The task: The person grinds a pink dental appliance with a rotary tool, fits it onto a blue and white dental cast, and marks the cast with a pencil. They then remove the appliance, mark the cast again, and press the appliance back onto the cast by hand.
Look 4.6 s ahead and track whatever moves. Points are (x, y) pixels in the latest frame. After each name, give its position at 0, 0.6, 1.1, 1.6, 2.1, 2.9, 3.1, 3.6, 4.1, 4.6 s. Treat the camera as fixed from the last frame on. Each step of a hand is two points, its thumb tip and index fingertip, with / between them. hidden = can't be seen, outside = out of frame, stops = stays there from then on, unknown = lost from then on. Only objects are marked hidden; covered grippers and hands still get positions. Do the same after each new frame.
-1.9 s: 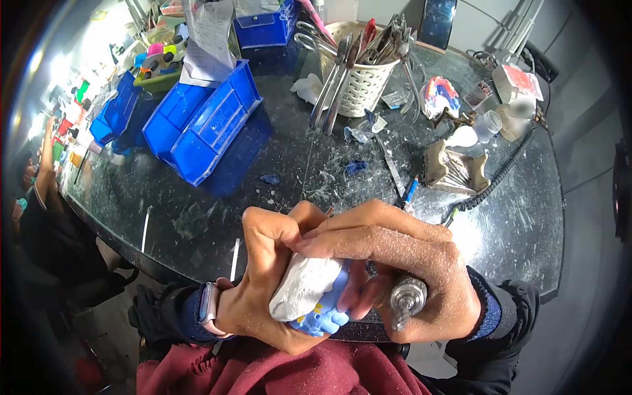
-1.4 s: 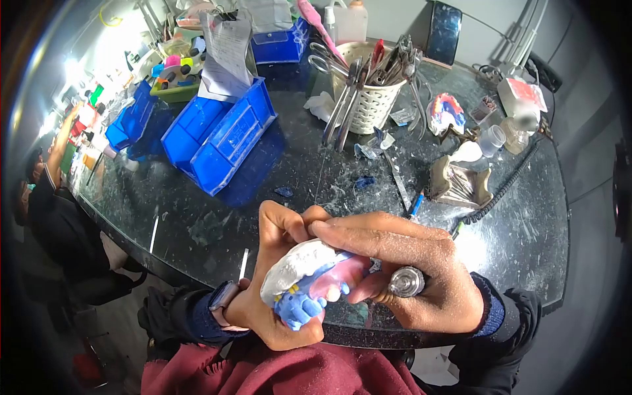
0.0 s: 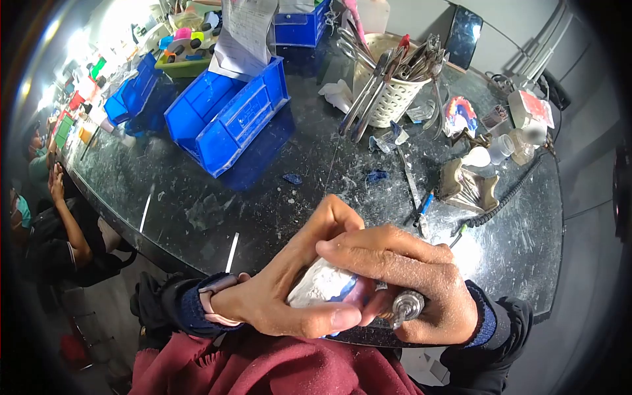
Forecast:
blue and white dental cast with pink appliance: (328, 286) (326, 295) (346, 279) (333, 292) (320, 299) (329, 282) (330, 281) (330, 278) stops
metal rotary tool: (407, 306) (400, 318) (419, 290) (413, 315) (398, 328) (416, 290) (416, 288) (416, 277) (412, 271) (413, 269)
left hand: (348, 317)/(360, 237) (344, 330)/(360, 253) (347, 272)/(378, 242) (352, 330)/(388, 253) (343, 320)/(362, 262) (306, 286)/(361, 258) (311, 279)/(364, 249) (302, 257)/(373, 256) (298, 241)/(370, 248) (297, 229)/(374, 244)
right hand: (362, 333)/(334, 255) (353, 316)/(328, 268) (379, 313)/(357, 233) (374, 332)/(338, 246) (349, 315)/(333, 275) (355, 318)/(349, 245) (376, 295)/(348, 236) (369, 295)/(351, 230) (361, 283)/(354, 224) (368, 282)/(356, 221)

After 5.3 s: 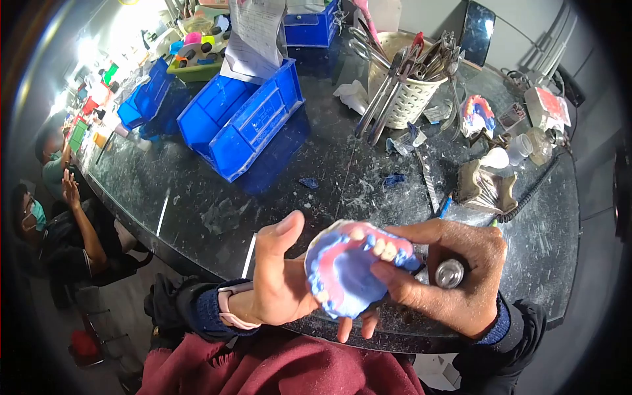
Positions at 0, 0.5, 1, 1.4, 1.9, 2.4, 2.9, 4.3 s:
blue and white dental cast with pink appliance: (355, 269) (361, 232) (358, 237) (354, 238) (353, 244) (349, 241) (351, 245) (366, 221)
metal rotary tool: (449, 274) (461, 247) (465, 242) (468, 251) (463, 246) (464, 249) (577, 241) (493, 175)
left hand: (297, 211)/(384, 232) (314, 228)/(368, 223) (326, 248)/(358, 189) (270, 217)/(360, 199) (275, 201)/(350, 191) (278, 219)/(344, 183) (297, 203)/(358, 214) (334, 178)/(383, 218)
right hand: (380, 280)/(390, 237) (400, 253)/(404, 230) (404, 261)/(400, 222) (397, 281)/(405, 232) (396, 271)/(401, 231) (394, 267)/(400, 232) (534, 253)/(559, 126) (454, 209)/(444, 194)

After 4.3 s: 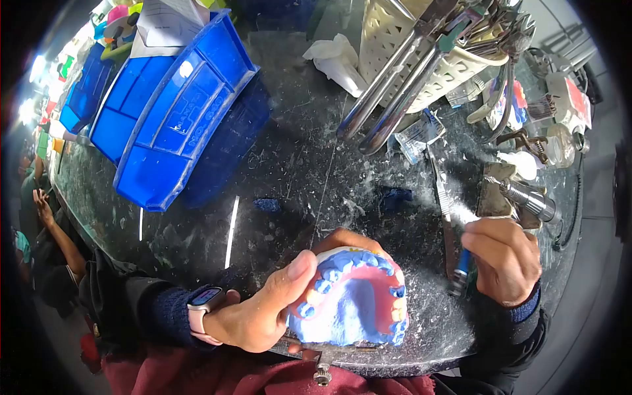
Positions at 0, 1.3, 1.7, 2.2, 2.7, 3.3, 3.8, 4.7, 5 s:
blue and white dental cast with pink appliance: (353, 297) (353, 318) (362, 332) (368, 340) (363, 348) (363, 347) (363, 347) (344, 330) (342, 329)
short blue pencil: (461, 269) (491, 303) (452, 347) (396, 388) outside outside outside (377, 335) (377, 334)
left hand: (298, 238)/(378, 271) (318, 281)/(388, 290) (341, 329)/(387, 292) (338, 350)/(378, 291) (335, 367)/(378, 296) (335, 363)/(380, 296) (335, 364)/(379, 296) (296, 311)/(376, 285) (302, 330)/(377, 285)
right hand: (475, 248)/(469, 236) (469, 330)/(477, 290) (446, 388)/(443, 346) outside/(395, 394) outside outside outside (381, 362)/(376, 360) (379, 362)/(372, 360)

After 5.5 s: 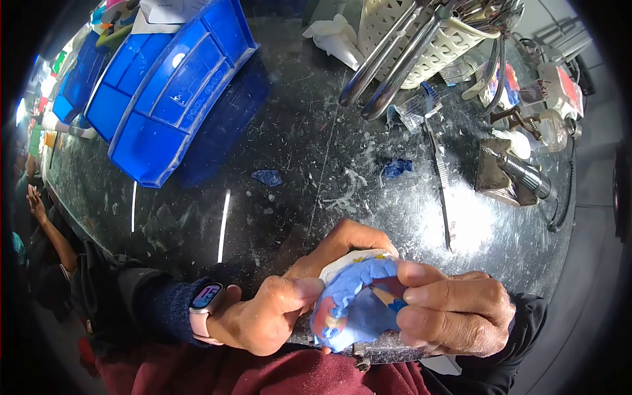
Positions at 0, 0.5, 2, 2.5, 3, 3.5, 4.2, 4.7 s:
short blue pencil: (394, 303) (389, 306) (399, 299) (402, 296) (501, 247) (421, 302) (402, 309) (402, 308)
left hand: (312, 277)/(382, 250) (311, 277)/(383, 256) (314, 274)/(382, 256) (312, 280)/(379, 255) (313, 268)/(379, 250) (315, 292)/(369, 244) (322, 304)/(371, 241) (321, 296)/(369, 243)
right hand: (395, 338)/(399, 324) (396, 336)/(397, 324) (401, 327)/(406, 315) (403, 317)/(410, 312) (492, 301)/(516, 252) (424, 321)/(437, 306) (392, 323)/(424, 328) (392, 321)/(425, 324)

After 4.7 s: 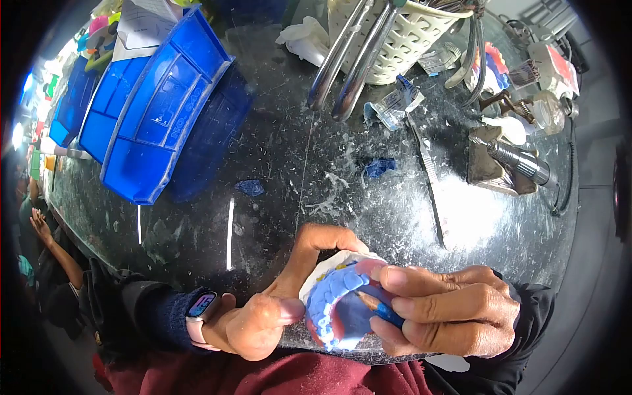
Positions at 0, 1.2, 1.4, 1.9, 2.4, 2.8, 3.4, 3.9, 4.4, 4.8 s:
blue and white dental cast with pink appliance: (343, 298) (341, 304) (342, 307) (341, 306) (340, 307) (340, 311) (355, 291) (350, 277) (345, 278) (355, 312)
short blue pencil: (385, 312) (384, 320) (374, 325) (369, 323) (374, 321) (395, 328) (491, 226) (471, 234) (405, 261) (477, 259)
left hand: (293, 303)/(352, 247) (286, 316)/(360, 252) (288, 316)/(366, 259) (286, 307)/(362, 260) (285, 305)/(364, 265) (290, 290)/(363, 266) (299, 289)/(350, 246) (307, 310)/(340, 227) (305, 304)/(328, 227) (295, 373)/(337, 260)
right hand: (378, 325)/(408, 329) (377, 335)/(403, 332) (366, 336)/(391, 338) (363, 333)/(388, 333) (371, 330)/(389, 332) (389, 344)/(419, 333) (492, 260)/(489, 215) (445, 264)/(457, 223) (398, 285)/(404, 266) (474, 272)/(477, 246)

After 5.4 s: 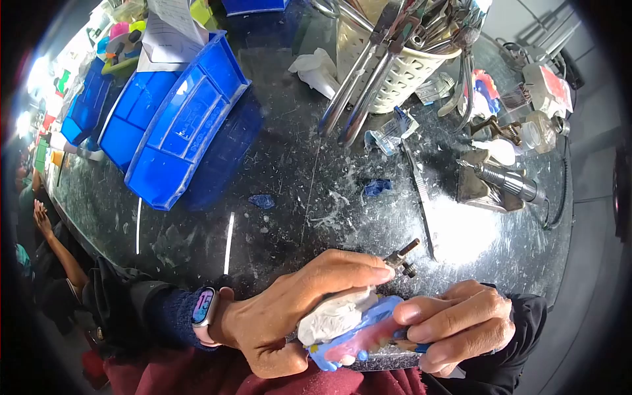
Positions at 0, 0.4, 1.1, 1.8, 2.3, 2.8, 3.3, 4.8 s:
blue and white dental cast with pink appliance: (351, 328) (355, 329) (359, 307) (355, 283) (357, 263) (354, 263) (353, 263) (350, 283)
short blue pencil: (415, 347) (431, 344) (429, 350) (456, 317) (457, 240) (444, 266) (448, 267) (424, 294)
left hand: (327, 370)/(371, 274) (328, 364)/(381, 288) (341, 364)/(360, 265) (335, 326)/(348, 243) (341, 311)/(361, 248) (347, 311)/(361, 250) (331, 308)/(351, 229) (344, 302)/(356, 311)
right hand: (411, 362)/(427, 355) (415, 366)/(437, 353) (421, 369)/(433, 355) (434, 342)/(447, 310) (453, 241)/(447, 228) (439, 271)/(428, 263) (435, 271)/(423, 269) (422, 313)/(433, 303)

